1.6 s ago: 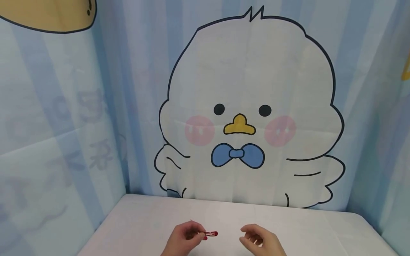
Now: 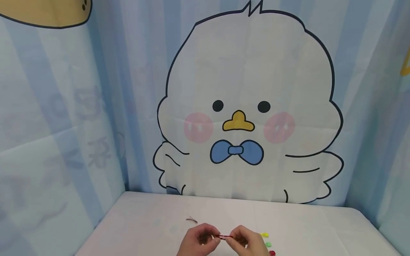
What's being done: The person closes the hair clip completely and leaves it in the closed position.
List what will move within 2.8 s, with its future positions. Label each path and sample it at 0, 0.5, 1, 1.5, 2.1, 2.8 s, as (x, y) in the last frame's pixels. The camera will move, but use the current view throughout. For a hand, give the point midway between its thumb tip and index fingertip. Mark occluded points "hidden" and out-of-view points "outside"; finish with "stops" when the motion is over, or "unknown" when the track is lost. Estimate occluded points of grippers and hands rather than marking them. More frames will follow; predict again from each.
red snap hair clip: (224, 237) (225, 239) (225, 239) (226, 240) (225, 242) (234, 238)
left hand: (220, 233) (220, 235) (221, 236) (221, 236) (221, 237) (199, 226)

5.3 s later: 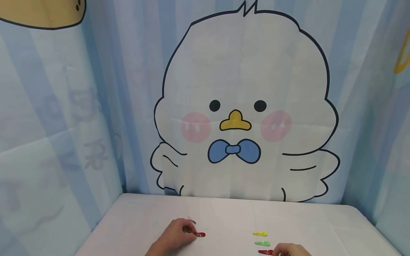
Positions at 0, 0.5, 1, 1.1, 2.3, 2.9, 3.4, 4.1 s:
red snap hair clip: (199, 234) (199, 235) (199, 234) (199, 233) (202, 220) (212, 227) (218, 232) (221, 230)
left hand: (197, 233) (197, 234) (197, 233) (197, 233) (200, 219) (208, 224) (214, 226) (218, 227)

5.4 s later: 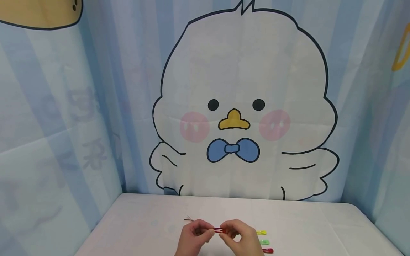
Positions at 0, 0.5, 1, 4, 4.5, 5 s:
left hand: (215, 227) (215, 227) (199, 220) (186, 216) (182, 215) (182, 214)

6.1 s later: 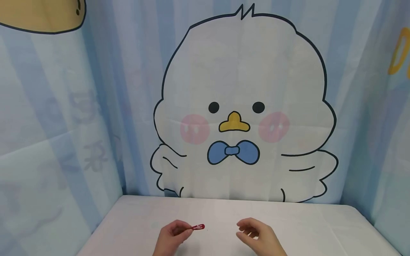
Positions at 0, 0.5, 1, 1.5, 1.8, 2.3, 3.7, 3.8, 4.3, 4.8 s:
red snap hair clip: (198, 227) (208, 228) (217, 232) (218, 232) (218, 232) (218, 234) (225, 228) (229, 226) (245, 221) hidden
left hand: (193, 225) (202, 227) (211, 229) (213, 226) (215, 228) (214, 230) (208, 229) (207, 229) (196, 230) unknown
right hand: (238, 227) (228, 225) (223, 227) (224, 229) (224, 230) (222, 233) (229, 227) (232, 226) (248, 221) unknown

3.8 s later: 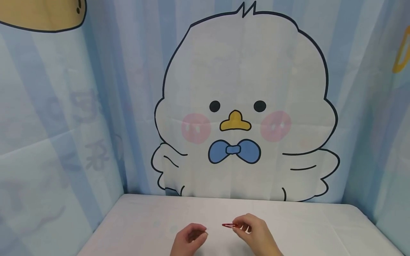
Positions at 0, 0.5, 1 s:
red snap hair clip: (230, 225) (246, 220) hidden
left hand: (208, 228) (197, 229) unknown
right hand: (233, 225) (249, 220) unknown

